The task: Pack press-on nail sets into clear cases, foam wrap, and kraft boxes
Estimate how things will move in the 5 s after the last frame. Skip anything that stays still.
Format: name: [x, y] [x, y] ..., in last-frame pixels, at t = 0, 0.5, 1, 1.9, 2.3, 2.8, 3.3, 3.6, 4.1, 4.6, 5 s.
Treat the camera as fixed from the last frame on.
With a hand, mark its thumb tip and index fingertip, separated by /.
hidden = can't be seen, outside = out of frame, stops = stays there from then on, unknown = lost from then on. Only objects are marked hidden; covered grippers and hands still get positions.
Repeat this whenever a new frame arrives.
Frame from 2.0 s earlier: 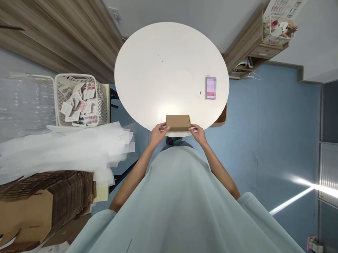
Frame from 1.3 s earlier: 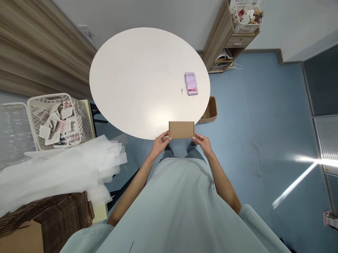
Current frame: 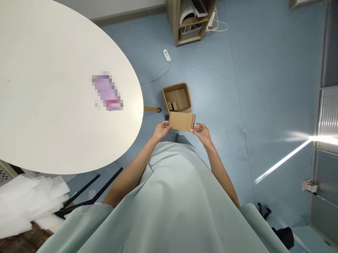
small kraft box: [182, 122] [182, 104] [180, 102] [176, 105] [176, 105] [176, 105] hidden hidden hidden hidden hidden
left hand: [173, 125]/[171, 123] [182, 110]/[181, 107] [182, 105]/[181, 105] [175, 109]/[176, 109] [176, 112]/[177, 111] [175, 113]/[175, 113] [127, 163]/[135, 147] [68, 216]/[80, 191] outside outside outside
right hand: [189, 130]/[194, 125] [184, 111]/[188, 109] [181, 107]/[183, 106] [178, 110]/[177, 109] [177, 112]/[178, 111] [182, 111]/[183, 108] [146, 149]/[143, 142] [93, 195]/[91, 187] [2, 247]/[9, 236] outside outside

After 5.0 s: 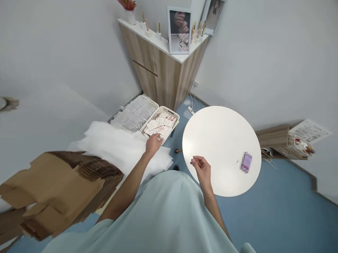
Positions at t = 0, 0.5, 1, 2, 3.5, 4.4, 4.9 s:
card of pink press-on nails: hidden hidden [178, 135] [228, 169] [219, 160] [219, 163] [221, 162]
left hand: [162, 139]/[162, 135] [162, 133]/[163, 133] [173, 134]/[172, 136] [227, 162]/[227, 160] [215, 157]/[211, 151] [222, 163]/[216, 153] [218, 164]/[212, 153]
right hand: [193, 159]/[193, 158] [189, 162]/[190, 162] [196, 160]/[194, 159] [229, 174]/[224, 177] [220, 165]/[219, 168] [218, 167]/[217, 167] [222, 167]/[219, 168]

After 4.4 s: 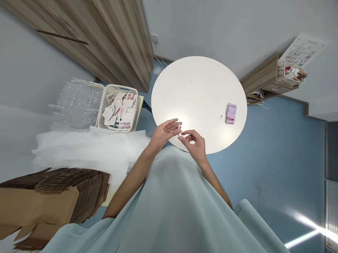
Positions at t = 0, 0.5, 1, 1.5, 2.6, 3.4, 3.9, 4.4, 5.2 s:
card of pink press-on nails: [179, 131] [183, 128] [184, 129] [181, 129] [166, 128] [163, 125] stops
left hand: [182, 130]/[180, 120] [179, 131]/[175, 121] [182, 133]/[178, 125] [183, 136]/[178, 126] [160, 128]/[160, 125] [121, 121]/[123, 116] [63, 106]/[43, 101] unknown
right hand: [180, 135]/[182, 135] [187, 133]/[187, 135] [188, 134]/[189, 135] [186, 134]/[186, 135] [168, 126]/[168, 126] [142, 118]/[144, 118] [118, 119]/[121, 119] [119, 120]/[123, 120] [147, 125]/[156, 115]

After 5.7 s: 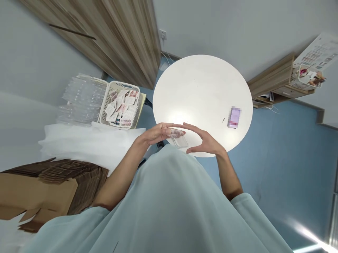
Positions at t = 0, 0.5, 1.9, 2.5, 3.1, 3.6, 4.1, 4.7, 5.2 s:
card of pink press-on nails: [164, 125] [164, 125] [164, 125] [164, 125] [164, 125] [164, 125] [167, 125] [175, 127] [199, 120]
clear hinged plastic case: [178, 138] [189, 133] [179, 140] [176, 136] [170, 134] [146, 134] [131, 133] [147, 130] [179, 129]
left hand: [173, 132]/[183, 127] [186, 137]/[184, 119] [179, 150]/[181, 131] [169, 144]/[172, 127] [163, 136]/[164, 123] [138, 137]/[143, 129] [121, 138]/[127, 128] [137, 134]/[143, 125] [172, 131]/[174, 122]
right hand: [185, 154]/[181, 126] [189, 145]/[191, 126] [184, 151]/[182, 135] [187, 135]/[187, 134] [179, 128]/[179, 130] [164, 123]/[165, 123] [165, 128]/[168, 123] [176, 126]/[176, 124] [202, 124]/[205, 118]

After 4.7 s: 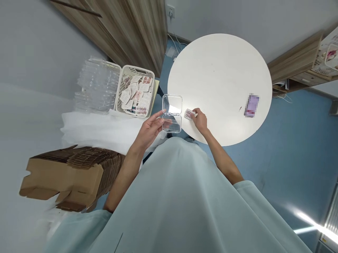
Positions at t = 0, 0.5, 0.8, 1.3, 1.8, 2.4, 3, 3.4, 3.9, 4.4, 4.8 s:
card of pink press-on nails: [190, 115] [227, 106] [222, 117] [217, 126] [213, 130] [203, 132] [207, 126] [207, 124] [201, 123] [195, 124] [188, 120]
clear hinged plastic case: [172, 115] [211, 114] [221, 115] [224, 119] [220, 123] [209, 126] [210, 126] [210, 125] [203, 123] [196, 122] [189, 119]
left hand: [165, 119]/[167, 110] [200, 116]/[198, 108] [209, 117]/[206, 108] [211, 120]/[208, 111] [208, 124]/[206, 115] [198, 125]/[197, 116] [198, 121]/[199, 114] [201, 122]/[200, 112] [195, 128]/[190, 119] [191, 127]/[185, 120] [186, 121]/[181, 121]
right hand: [193, 114]/[193, 112] [231, 109]/[233, 103] [226, 118]/[226, 113] [218, 125]/[216, 120] [227, 111]/[223, 107] [221, 107]/[215, 110] [212, 133]/[215, 133] [212, 131]/[210, 135] [206, 129]/[204, 133] [198, 127]/[198, 130] [190, 123]/[191, 127]

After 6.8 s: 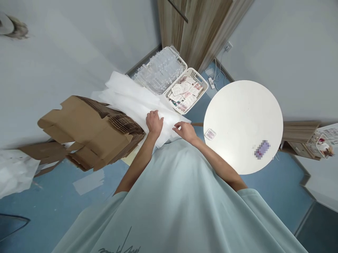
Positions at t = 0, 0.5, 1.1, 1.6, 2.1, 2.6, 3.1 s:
white foam wrap sheet: [147, 105] [151, 107] [197, 97] [247, 125] [251, 142] [243, 146] [228, 139]
left hand: [162, 117]/[159, 111] [162, 114]/[164, 112] [212, 121]/[206, 109] [247, 144]/[241, 137] [253, 152]/[250, 148] [240, 135]/[235, 133] [216, 136]/[218, 126]
right hand: [173, 129]/[173, 127] [176, 119]/[177, 112] [218, 126]/[218, 127] [251, 147]/[242, 146] [255, 151]/[248, 147] [257, 148]/[252, 146] [235, 145]/[235, 144]

